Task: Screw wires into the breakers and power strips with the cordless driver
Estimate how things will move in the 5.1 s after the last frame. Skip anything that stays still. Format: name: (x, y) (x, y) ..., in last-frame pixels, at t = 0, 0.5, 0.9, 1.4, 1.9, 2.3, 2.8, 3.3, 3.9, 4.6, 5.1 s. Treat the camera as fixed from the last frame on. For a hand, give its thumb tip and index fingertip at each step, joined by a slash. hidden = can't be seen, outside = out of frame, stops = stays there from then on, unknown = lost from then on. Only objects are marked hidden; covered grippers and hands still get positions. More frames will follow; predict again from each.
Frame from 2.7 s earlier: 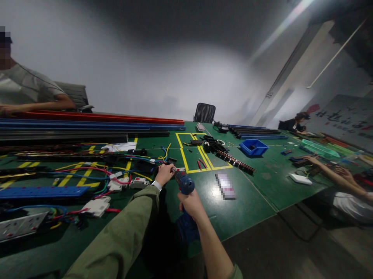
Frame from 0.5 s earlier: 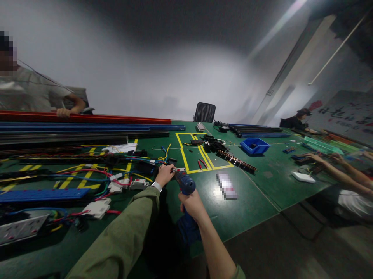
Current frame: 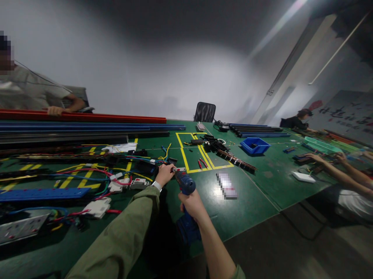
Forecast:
blue cordless driver: (187, 191) (188, 192) (187, 192) (187, 192) (187, 192) (187, 192) (188, 192) (187, 192) (187, 192) (198, 197) (197, 196)
right hand: (180, 195)/(180, 187) (180, 195)/(180, 188) (180, 195)/(179, 188) (180, 195)/(180, 188) (180, 195)/(180, 188) (180, 195)/(180, 188) (180, 195)/(180, 188) (180, 196)/(180, 189) (180, 195)/(181, 189) (188, 192)/(188, 191) (210, 181)/(208, 172)

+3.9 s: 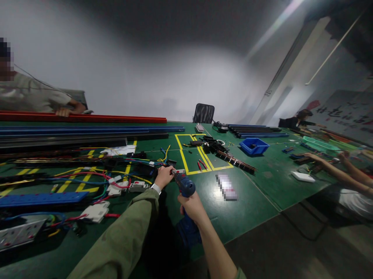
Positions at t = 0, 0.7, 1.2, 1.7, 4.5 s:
blue cordless driver: (186, 194) (197, 199) stops
right hand: (179, 197)/(180, 191) (187, 194)/(187, 193) (209, 182)/(208, 173) (198, 169)/(197, 167) (197, 170)/(194, 172)

